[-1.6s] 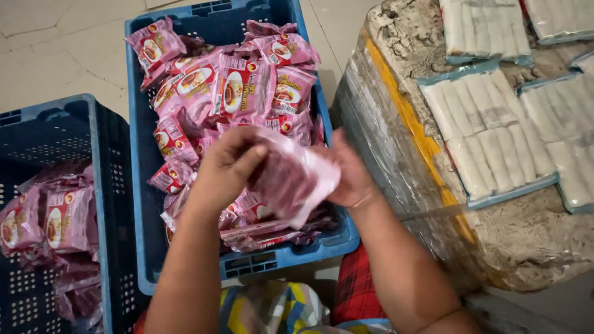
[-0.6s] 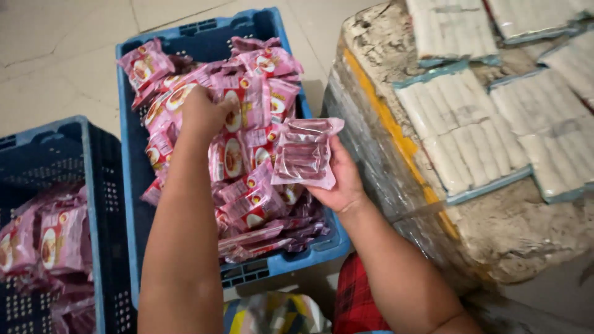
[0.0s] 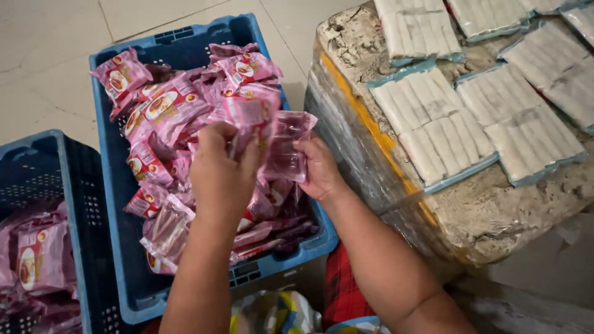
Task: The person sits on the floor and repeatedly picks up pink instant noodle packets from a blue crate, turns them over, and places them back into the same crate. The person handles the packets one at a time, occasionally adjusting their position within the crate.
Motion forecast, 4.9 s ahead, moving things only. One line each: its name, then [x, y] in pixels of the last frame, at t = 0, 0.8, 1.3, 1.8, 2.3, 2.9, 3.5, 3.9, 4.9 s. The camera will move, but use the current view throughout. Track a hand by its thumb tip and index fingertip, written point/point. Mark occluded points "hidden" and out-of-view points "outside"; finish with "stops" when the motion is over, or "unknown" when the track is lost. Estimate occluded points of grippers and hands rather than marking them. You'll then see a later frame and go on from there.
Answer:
pink food packet: [251, 125] [265, 152] [293, 130] [294, 124] [300, 125] [293, 137] [287, 152] [286, 149] hidden
pink food packet: hidden hidden [220, 156] [222, 152] [218, 153] [210, 132] [228, 147] [207, 157] [308, 123]
left hand: [257, 145]/[232, 135] [263, 145]/[241, 128] [203, 153]/[184, 146] [227, 167]/[209, 151] [235, 159]/[211, 154] [197, 147]/[182, 116] [231, 158]/[206, 133] [210, 151]/[199, 151] [235, 214]/[221, 203]
right hand: [292, 147]/[290, 134] [295, 126]/[263, 129] [303, 122]/[292, 120] [310, 116]/[298, 114] [316, 113]/[300, 109] [305, 120]/[288, 119] [299, 133]/[278, 128] [288, 141]/[282, 132] [325, 113]/[306, 109]

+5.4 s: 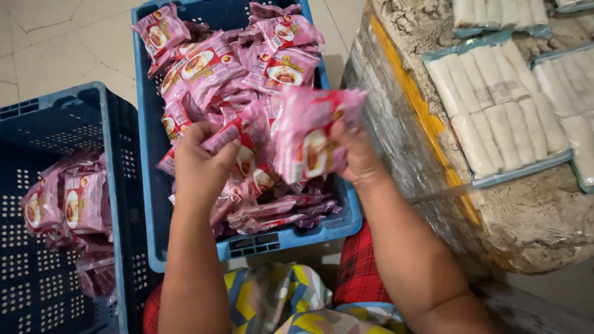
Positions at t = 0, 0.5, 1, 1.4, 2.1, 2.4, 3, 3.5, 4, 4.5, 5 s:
pink food packet: [316, 135] [311, 132] [330, 129] [320, 130] hidden hidden hidden hidden hidden hidden hidden
pink food packet: [241, 141] [251, 143] [282, 133] [260, 109] [312, 126] [333, 112] [346, 111] hidden hidden hidden hidden
pink food packet: hidden hidden hidden hidden hidden [268, 171] [261, 165] [305, 115] [326, 123] [303, 147] [237, 36]
left hand: [237, 144]/[222, 132] [250, 130]/[237, 114] [273, 112]/[255, 90] [252, 103]/[240, 82] [308, 101]/[295, 86] [281, 100]/[267, 97] [257, 175]/[243, 163] [285, 88]/[269, 73] [331, 116]/[285, 83] [313, 142]/[282, 116] [236, 29]/[226, 10]
right hand: [331, 122]/[325, 105] [309, 119]/[322, 103] [326, 112]/[331, 103] [320, 117]/[337, 102] [342, 112]/[313, 102] [358, 97]/[335, 94] [372, 93]/[345, 85] [361, 102]/[311, 80] [360, 99]/[321, 99] [316, 119]/[301, 123] [240, 10]/outside

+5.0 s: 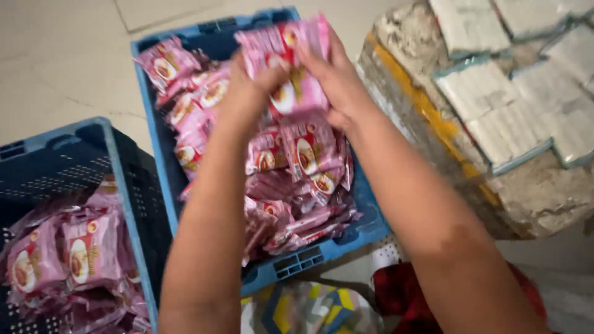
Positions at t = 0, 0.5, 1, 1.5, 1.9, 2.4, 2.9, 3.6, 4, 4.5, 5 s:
pink food packet: [286, 70] [278, 82] [273, 81] [263, 78] [268, 83] stops
pink food packet: [310, 150] [310, 150] [310, 150] [310, 150] [310, 150] [310, 151] [301, 135] [333, 150] [328, 152] hidden hidden
pink food packet: [265, 153] [265, 153] [265, 153] [265, 153] [265, 153] [265, 153] [266, 152] [266, 151] [246, 157] [315, 158] [326, 152]
left hand: [288, 64]/[265, 47] [278, 78]/[240, 75] [259, 67]/[241, 59] [252, 62]/[235, 61] [258, 64]/[225, 54] [307, 155]/[278, 148] [290, 157]/[280, 140] [267, 156]/[251, 148] [222, 154]/[219, 141] [297, 143]/[297, 135] [284, 137]/[281, 131]
right hand: [299, 48]/[318, 16] [288, 71]/[307, 50] [276, 82]/[278, 60] [271, 98]/[276, 68] [277, 101]/[281, 71] [304, 93]/[308, 63] [343, 117]/[325, 157] [349, 145]/[330, 139] [359, 137]/[332, 131] [359, 132]/[319, 127] [342, 145]/[328, 139]

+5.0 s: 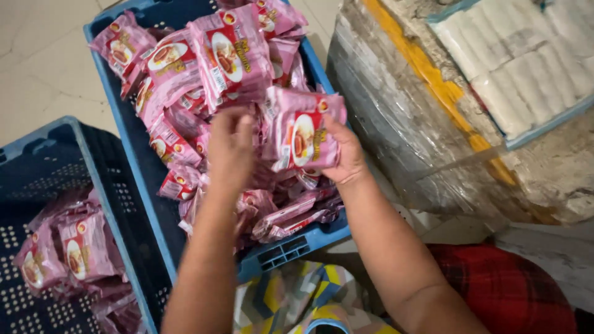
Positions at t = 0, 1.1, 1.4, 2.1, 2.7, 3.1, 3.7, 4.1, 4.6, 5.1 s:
pink food packet: hidden [205, 152] [226, 138] [298, 154] [301, 138] [291, 143] hidden hidden hidden hidden
pink food packet: hidden [247, 208] [247, 208] [247, 208] [250, 206] [227, 189] [291, 148] [291, 139] [276, 154] hidden
pink food packet: hidden [214, 248] [214, 248] [214, 248] [214, 248] [214, 248] [214, 246] [214, 245] [190, 228] [270, 170]
left hand: [248, 120]/[247, 113] [195, 166]/[173, 147] [220, 148]/[198, 129] [258, 157]/[278, 146] [251, 219]/[252, 194] [220, 207]/[215, 180] [302, 116]/[280, 87] [201, 237]/[194, 217] [182, 237]/[181, 216] [243, 155]/[249, 148]
right hand: [324, 120]/[310, 113] [326, 111]/[306, 105] [334, 109]/[296, 105] [325, 112]/[284, 116] [316, 116]/[296, 113] [307, 120]/[286, 118] [307, 114]/[289, 112] [310, 114]/[291, 110] [300, 114]/[280, 113] [308, 107]/[264, 120]

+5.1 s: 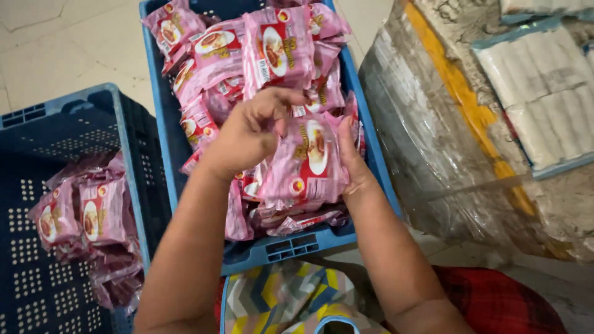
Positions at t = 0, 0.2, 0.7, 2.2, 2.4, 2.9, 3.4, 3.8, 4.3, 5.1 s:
pink food packet: [278, 48] [278, 48] [278, 48] [278, 48] [278, 48] [278, 48] [278, 48] [278, 48] [274, 42] outside
pink food packet: [304, 160] [305, 155] [304, 147] [244, 163] [175, 72] [204, 15] [220, 25] [220, 26] [217, 32] [223, 30]
left hand: [278, 143]/[286, 136] [266, 138]/[271, 132] [279, 154]/[268, 151] [226, 167]/[232, 154] [149, 61]/[157, 48] [210, 19]/[207, 18] [223, 31]/[211, 23] [225, 30]/[207, 23] [215, 43]/[211, 22] [216, 38]/[219, 32]
right hand: [345, 108]/[298, 115] [343, 117]/[303, 123] [340, 116]/[306, 117] [334, 133]/[284, 116] [341, 116]/[301, 112] [344, 116]/[310, 114] [336, 119]/[309, 114] [334, 75]/[303, 102] [284, 41]/[266, 60] outside/[304, 27]

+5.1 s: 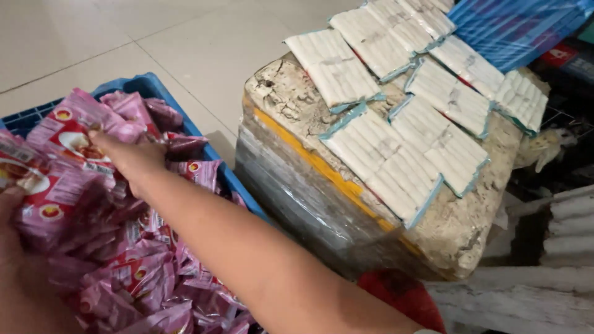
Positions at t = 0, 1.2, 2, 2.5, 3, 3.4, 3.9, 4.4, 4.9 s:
pink food packet: [82, 137] [77, 123] stops
pink food packet: [32, 181] outside stops
pink food packet: hidden hidden outside outside outside outside [138, 285] [216, 233] [201, 242]
pink food packet: hidden hidden [21, 308] [21, 308] [21, 308] [21, 308] [21, 308] [18, 308] outside
left hand: [24, 190]/[30, 178] [13, 160]/outside outside outside/[50, 315] outside outside [129, 316]/[124, 316] [71, 310]/[13, 324] outside
right hand: [90, 131]/[153, 141] [94, 122]/[130, 134] unknown

